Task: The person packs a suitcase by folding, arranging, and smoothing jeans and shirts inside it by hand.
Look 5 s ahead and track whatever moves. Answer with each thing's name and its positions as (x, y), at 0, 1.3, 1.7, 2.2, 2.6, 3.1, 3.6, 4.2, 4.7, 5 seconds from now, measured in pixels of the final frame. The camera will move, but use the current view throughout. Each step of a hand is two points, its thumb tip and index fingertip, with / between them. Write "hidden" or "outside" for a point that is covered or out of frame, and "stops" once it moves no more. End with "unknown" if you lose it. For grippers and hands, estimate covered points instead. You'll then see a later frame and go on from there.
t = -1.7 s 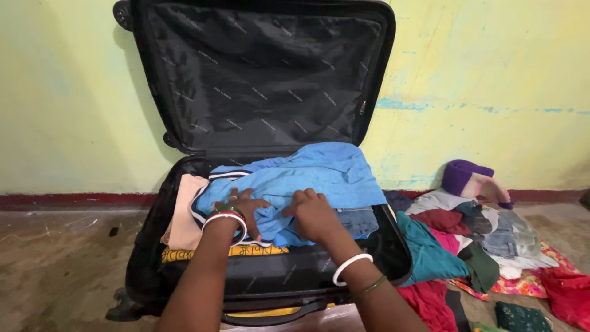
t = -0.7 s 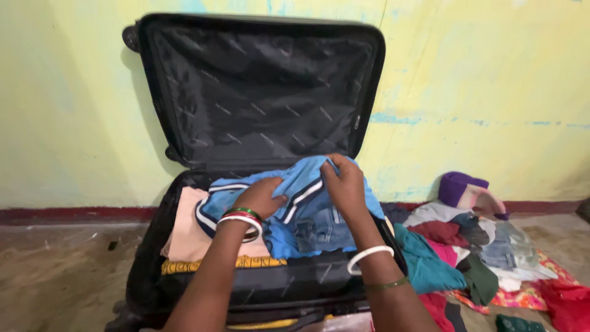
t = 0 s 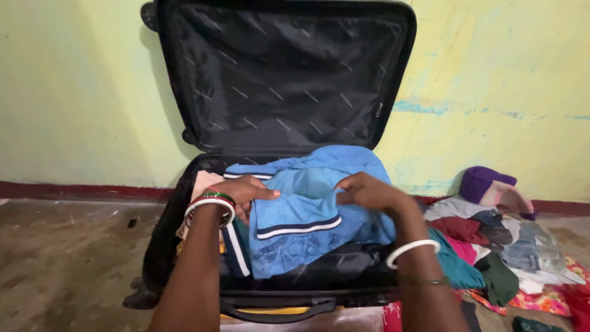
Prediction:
blue polo shirt with striped trim: (309, 205) (305, 206) (317, 210) (317, 208) (311, 212) (317, 212) (321, 213) (312, 219) (310, 211) (300, 211)
left hand: (279, 195)/(267, 209) (260, 215)/(257, 211) (250, 185)/(253, 174) (256, 160)/(256, 156) (293, 172)/(274, 172) (248, 180)/(235, 178) (238, 170)/(235, 173) (286, 181)/(289, 178) (340, 177)/(341, 172) (339, 188)/(338, 176)
right hand: (338, 200)/(336, 200) (328, 200)/(332, 201) (288, 199)/(287, 190) (284, 207)/(284, 196) (303, 172)/(297, 169) (319, 172)/(315, 161) (280, 202)/(281, 178) (293, 192)/(288, 186) (354, 182)/(349, 170) (351, 181)/(342, 174)

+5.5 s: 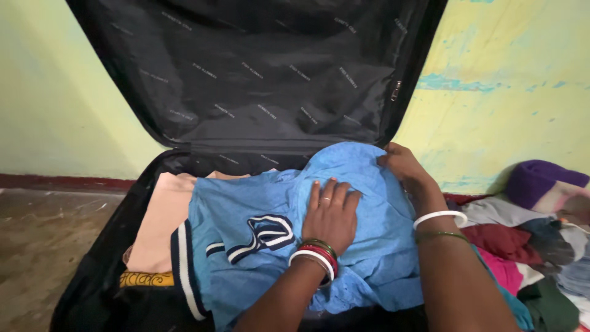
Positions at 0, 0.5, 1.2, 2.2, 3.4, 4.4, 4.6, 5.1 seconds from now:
blue polo shirt with striped trim: (304, 231) (301, 225) (317, 242) (318, 248) (327, 233) (309, 242) (308, 235) (311, 230)
left hand: (352, 210)/(356, 193) (357, 211)/(358, 186) (374, 213)/(367, 197) (385, 228)/(374, 226) (366, 223)/(337, 200) (229, 207)/(207, 196) (217, 216)/(200, 223) (232, 196)/(222, 192)
right hand: (379, 162)/(381, 159) (411, 126)/(413, 122) (421, 208)/(421, 191) (405, 258)/(411, 257) (472, 196)/(474, 188) (279, 230)/(276, 200) (244, 271)/(242, 242) (200, 314)/(225, 229)

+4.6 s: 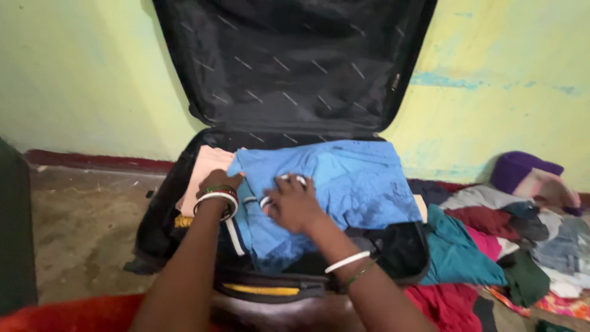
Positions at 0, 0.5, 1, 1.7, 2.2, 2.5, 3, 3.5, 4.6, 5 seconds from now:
left hand: (242, 175)/(226, 181) (252, 163)/(242, 160) (249, 161)/(252, 160) (217, 150)/(216, 143) (255, 202)/(260, 172) (248, 177)/(245, 172) (260, 174)/(257, 146) (239, 155)/(240, 163) (229, 136)/(241, 134) (243, 157)/(232, 147)
right hand: (267, 212)/(265, 191) (234, 239)/(253, 179) (248, 207)/(248, 184) (216, 195)/(220, 175) (281, 191)/(272, 172) (273, 174)/(274, 169) (283, 147)/(279, 141) (278, 158)/(270, 146) (282, 180)/(268, 175) (271, 194)/(262, 186)

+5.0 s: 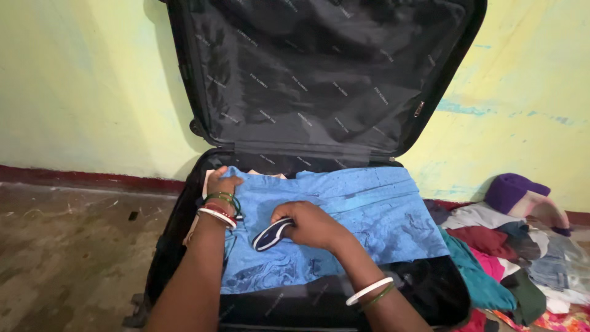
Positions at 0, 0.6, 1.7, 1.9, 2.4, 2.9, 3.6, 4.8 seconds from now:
left hand: (239, 180)/(227, 169) (276, 202)/(285, 194) (253, 185)/(237, 180) (246, 184)/(239, 166) (243, 188)/(247, 184) (245, 188)/(249, 175) (246, 205)/(253, 196) (252, 194)/(246, 184)
right hand: (286, 233)/(275, 224) (275, 204)/(279, 200) (291, 178)/(305, 156) (301, 178)/(307, 153) (302, 201)/(316, 192) (307, 168)/(314, 170) (303, 195)/(295, 192) (294, 196)/(292, 180)

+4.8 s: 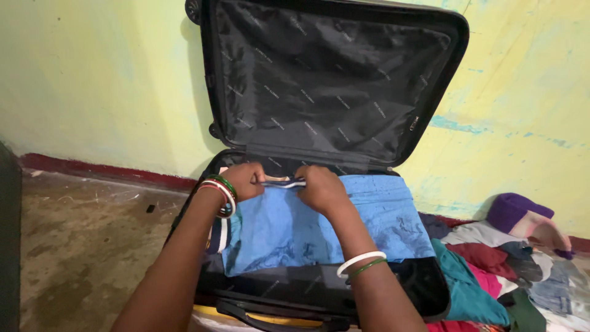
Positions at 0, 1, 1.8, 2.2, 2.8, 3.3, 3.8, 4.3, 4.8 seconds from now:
blue polo shirt with striped trim: (323, 221) (321, 223) (317, 221) (305, 217) (309, 212) (311, 211) (302, 212) (319, 208) (319, 206)
left hand: (264, 191)/(259, 182) (270, 202)/(270, 201) (315, 207)/(306, 184) (372, 218)/(364, 195) (381, 209)/(380, 196) (372, 176)/(359, 164) (366, 168)/(358, 160) (337, 152)/(333, 148) (287, 165)/(284, 161)
right hand: (301, 195)/(300, 181) (312, 196)/(307, 187) (322, 207)/(330, 186) (373, 220)/(377, 204) (381, 214)/(383, 206) (372, 256)/(356, 211) (367, 238)/(356, 203) (335, 220)/(322, 198) (286, 239)/(271, 215)

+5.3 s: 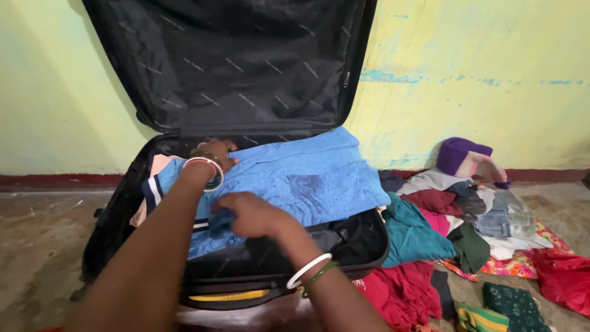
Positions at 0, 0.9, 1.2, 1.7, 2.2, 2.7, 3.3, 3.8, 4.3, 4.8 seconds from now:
blue polo shirt with striped trim: (272, 187) (253, 192) (261, 192) (262, 194) (264, 195) (268, 198) (275, 193) (271, 203) (266, 198) (264, 193)
left hand: (237, 161)/(232, 149) (316, 147)/(299, 140) (341, 151)/(339, 141) (352, 181)/(350, 162) (359, 193)/(348, 170) (359, 191)/(347, 165) (334, 139)/(351, 127) (306, 127)/(340, 137) (282, 163)/(270, 173) (283, 158)/(278, 163)
right hand: (238, 226)/(215, 211) (327, 186)/(317, 176) (350, 170)/(342, 161) (369, 158)/(371, 174) (349, 159)/(357, 168) (350, 163)/(357, 165) (371, 119)/(364, 122) (334, 131)/(333, 126) (345, 162)/(353, 165) (347, 142)/(355, 147)

